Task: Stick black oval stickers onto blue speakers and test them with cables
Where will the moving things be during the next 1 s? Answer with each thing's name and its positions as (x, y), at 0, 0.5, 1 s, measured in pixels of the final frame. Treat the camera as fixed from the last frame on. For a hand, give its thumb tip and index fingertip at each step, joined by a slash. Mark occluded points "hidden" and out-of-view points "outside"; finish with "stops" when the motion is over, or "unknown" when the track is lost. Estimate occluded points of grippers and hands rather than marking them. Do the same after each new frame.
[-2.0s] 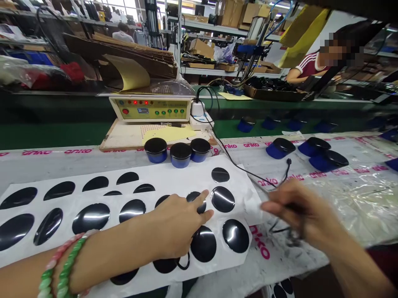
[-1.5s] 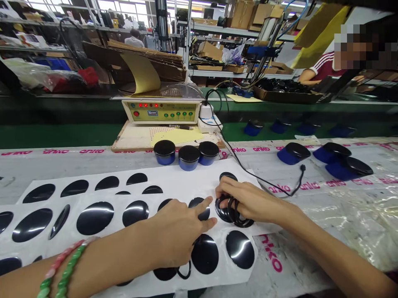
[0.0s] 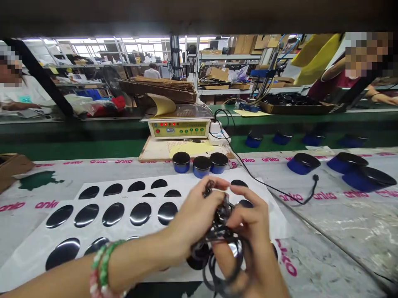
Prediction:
bundle of black cables: (221, 244) (198, 255) (41, 251)
left hand: (224, 194)/(224, 187) outside/(213, 233) (5, 250)/(57, 205)
right hand: (223, 235)/(232, 232) (217, 240)/(214, 257) (106, 256)/(124, 168)

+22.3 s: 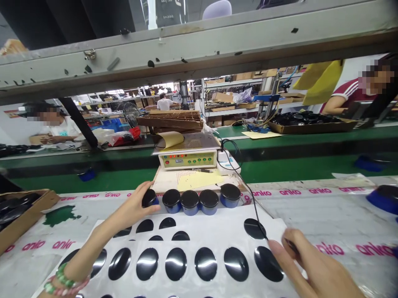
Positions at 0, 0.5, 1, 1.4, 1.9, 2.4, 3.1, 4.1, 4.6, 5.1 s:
black test cable: (256, 214) (249, 216) (265, 247) (262, 234) (254, 216) (250, 210) (252, 213) (255, 207) (256, 202) (256, 202)
blue speaker with black top: (172, 200) (172, 200) (172, 200) (172, 200) (172, 200) (172, 200) (172, 200) (172, 200) (172, 200) (181, 199)
blue speaker with black top: (190, 202) (190, 201) (193, 224) (189, 235) (189, 235) (189, 234) (189, 235) (169, 220) (96, 208) (96, 208)
blue speaker with black top: (208, 201) (206, 198) (214, 208) (214, 208) (214, 208) (214, 208) (214, 208) (214, 208) (214, 208) (212, 205)
left hand: (160, 202)/(157, 183) (193, 215)/(197, 196) (202, 245)/(198, 214) (178, 250)/(194, 222) (186, 253)/(193, 223) (192, 252)/(191, 224) (191, 250)/(192, 223) (167, 229)/(168, 200) (135, 202)/(131, 184) (183, 208)/(183, 189)
right hand: (268, 243)/(280, 256) (204, 206)/(209, 201) (218, 202)/(228, 203) (219, 183)/(222, 183) (208, 158)/(208, 152) stops

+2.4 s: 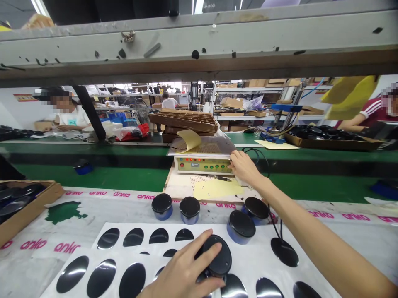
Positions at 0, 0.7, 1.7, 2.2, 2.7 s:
black test cable: (277, 232) (279, 235) (291, 231) (300, 228) (300, 228)
blue speaker with black top: (190, 209) (190, 209) (190, 209) (190, 209) (202, 211)
blue speaker with black top: (213, 257) (214, 258) (196, 239) (105, 210) (105, 210)
left hand: (220, 281)/(219, 245) (219, 279)/(220, 244) (195, 250)/(197, 216) (150, 209)/(144, 187) (203, 221)/(202, 199)

